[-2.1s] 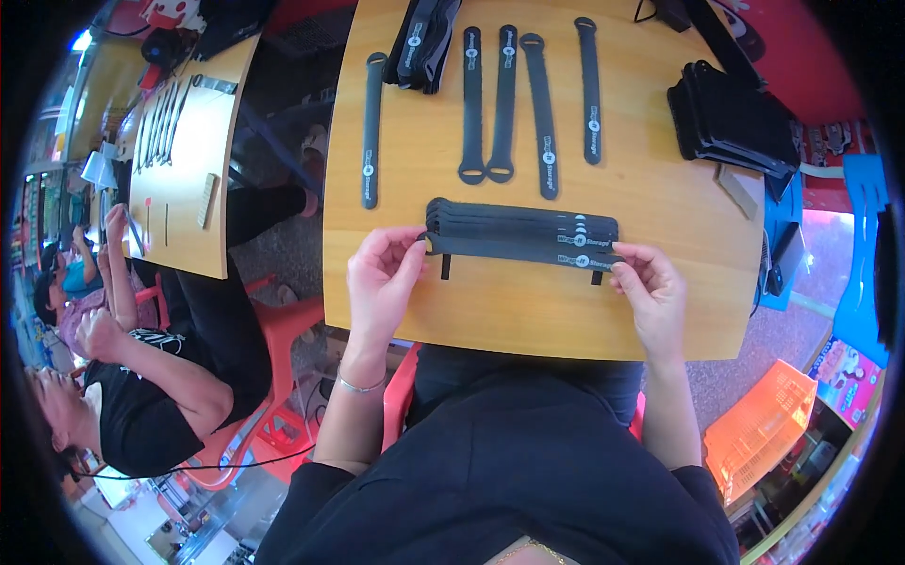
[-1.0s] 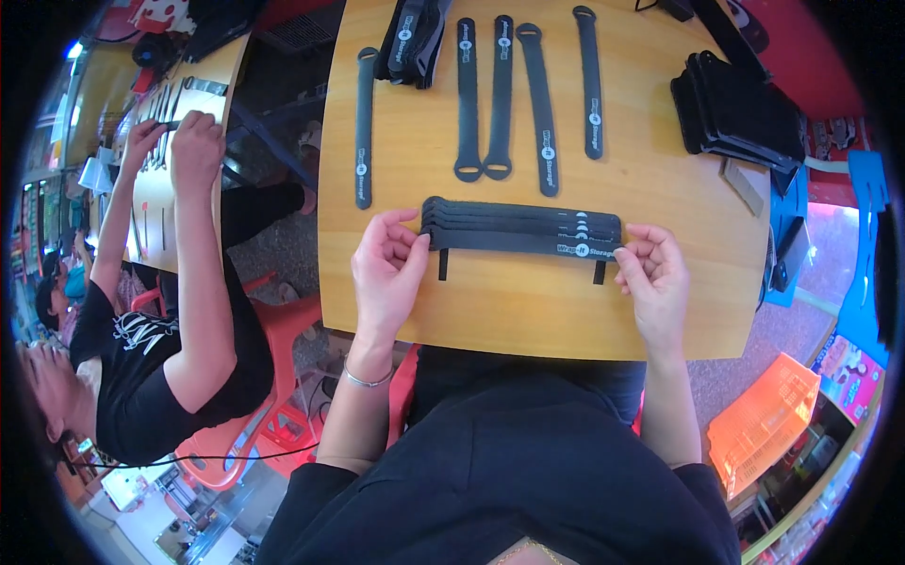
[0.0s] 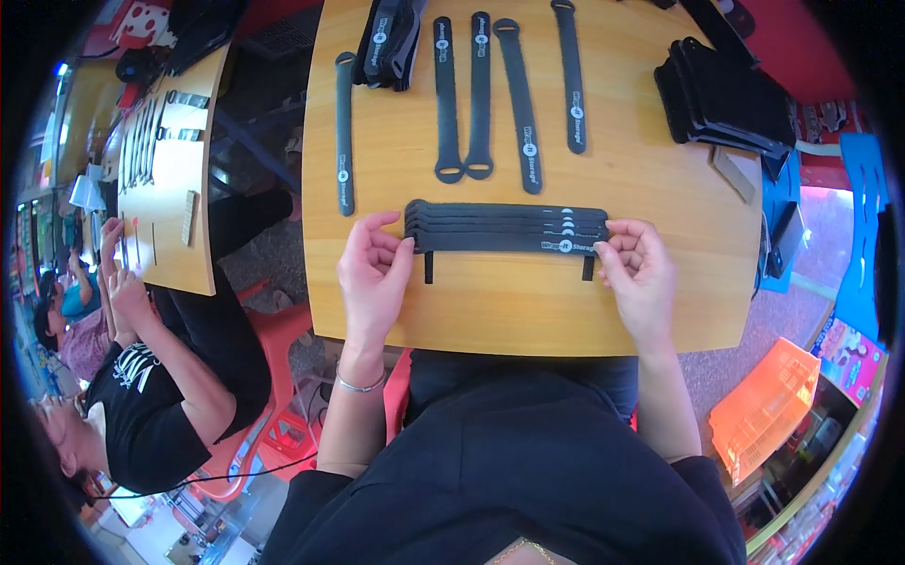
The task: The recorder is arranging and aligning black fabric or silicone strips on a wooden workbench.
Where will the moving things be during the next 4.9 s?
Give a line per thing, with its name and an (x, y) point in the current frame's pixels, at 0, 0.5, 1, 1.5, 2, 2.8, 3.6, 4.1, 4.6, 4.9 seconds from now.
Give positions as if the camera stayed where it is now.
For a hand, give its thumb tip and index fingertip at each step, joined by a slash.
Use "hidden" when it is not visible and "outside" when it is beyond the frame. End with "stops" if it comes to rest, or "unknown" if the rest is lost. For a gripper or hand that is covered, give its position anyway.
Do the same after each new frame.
right hand: (603, 243)/(612, 224) (602, 240)/(621, 235) (601, 240)/(625, 239) (601, 241)/(623, 239) (601, 240)/(621, 240) (602, 241)/(619, 239) (600, 241)/(618, 243) (601, 241)/(618, 243) (598, 241)/(615, 239) (600, 235)/(614, 232)

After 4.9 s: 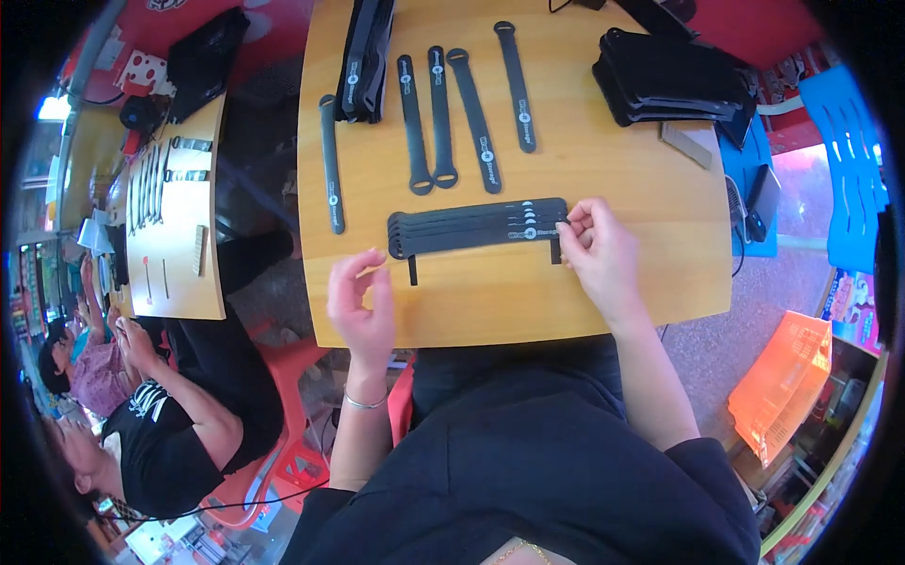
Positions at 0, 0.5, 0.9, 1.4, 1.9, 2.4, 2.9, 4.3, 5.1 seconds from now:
left hand: (390, 266)/(377, 243) (539, 290)/(515, 224) (536, 284)/(517, 219) (560, 320)/(549, 249) (554, 334)/(540, 256) (549, 332)/(532, 261) (546, 326)/(531, 262) (538, 317)/(519, 260) (538, 310)/(524, 264)
right hand: (566, 225)/(580, 220) (565, 219)/(579, 210) (564, 218)/(577, 211) (565, 216)/(576, 210) (668, 121)/(685, 93) (665, 104)/(661, 55) (669, 84)/(664, 60) (666, 75)/(662, 66) (667, 68)/(660, 62)

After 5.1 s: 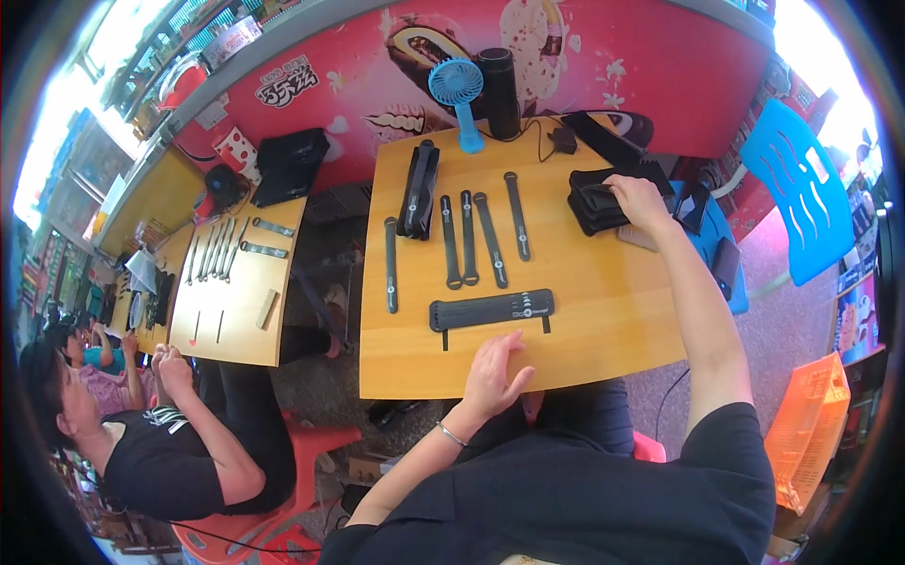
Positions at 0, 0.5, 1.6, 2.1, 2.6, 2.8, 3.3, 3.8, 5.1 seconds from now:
left hand: (535, 364)/(523, 329) (534, 364)/(524, 332) (536, 363)/(527, 336) (535, 360)/(530, 344) (535, 361)/(531, 355) (535, 361)/(531, 356) (535, 359)/(531, 354) (437, 360)/(432, 349) (425, 350)/(419, 340)
right hand: (617, 184)/(613, 182) (617, 185)/(612, 183) (607, 271)/(604, 262) (603, 245)/(616, 207) (596, 266)/(593, 262) (596, 267)/(594, 264) (597, 264)/(599, 254) (623, 209)/(627, 185) (514, 290)/(497, 290)

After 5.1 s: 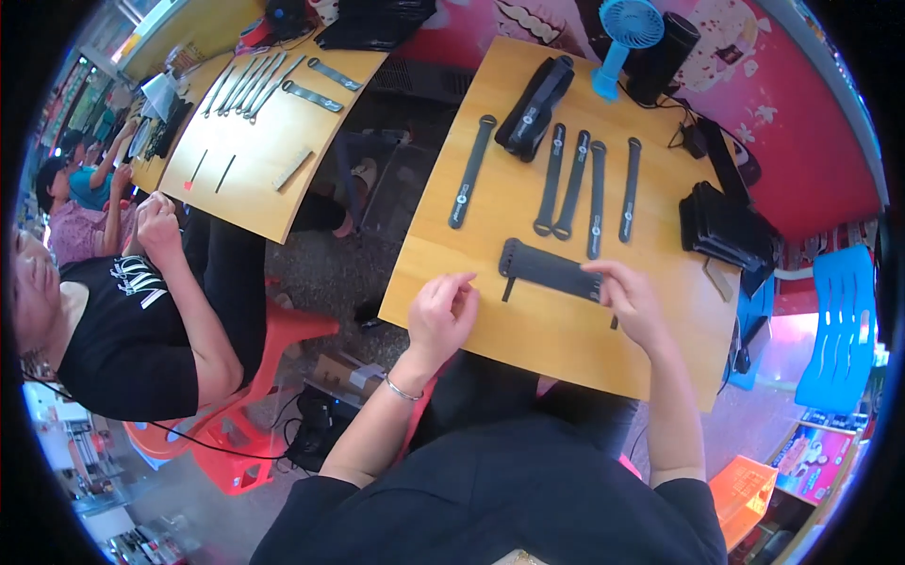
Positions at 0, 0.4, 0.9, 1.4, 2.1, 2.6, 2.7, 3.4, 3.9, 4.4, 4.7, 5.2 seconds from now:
left hand: (479, 288)/(479, 274) (474, 275)/(472, 266) (469, 270)/(470, 266) (464, 284)/(465, 281) (369, 482)/(369, 476) (339, 404)/(341, 398) (334, 389)/(336, 382) (291, 288)/(293, 282) (244, 263)/(245, 258) (258, 222)/(259, 218) (262, 192)/(263, 188) (262, 190)/(264, 183)
right hand: (608, 269)/(590, 260) (672, 324)/(667, 307) (701, 286)/(708, 266) (674, 300)/(670, 288) (658, 315)/(657, 306) (668, 308)/(668, 298) (693, 291)/(694, 282) (722, 236)/(727, 223) (655, 240)/(645, 231) (694, 268)/(691, 243) (727, 249)/(731, 223) (727, 251)/(728, 226)

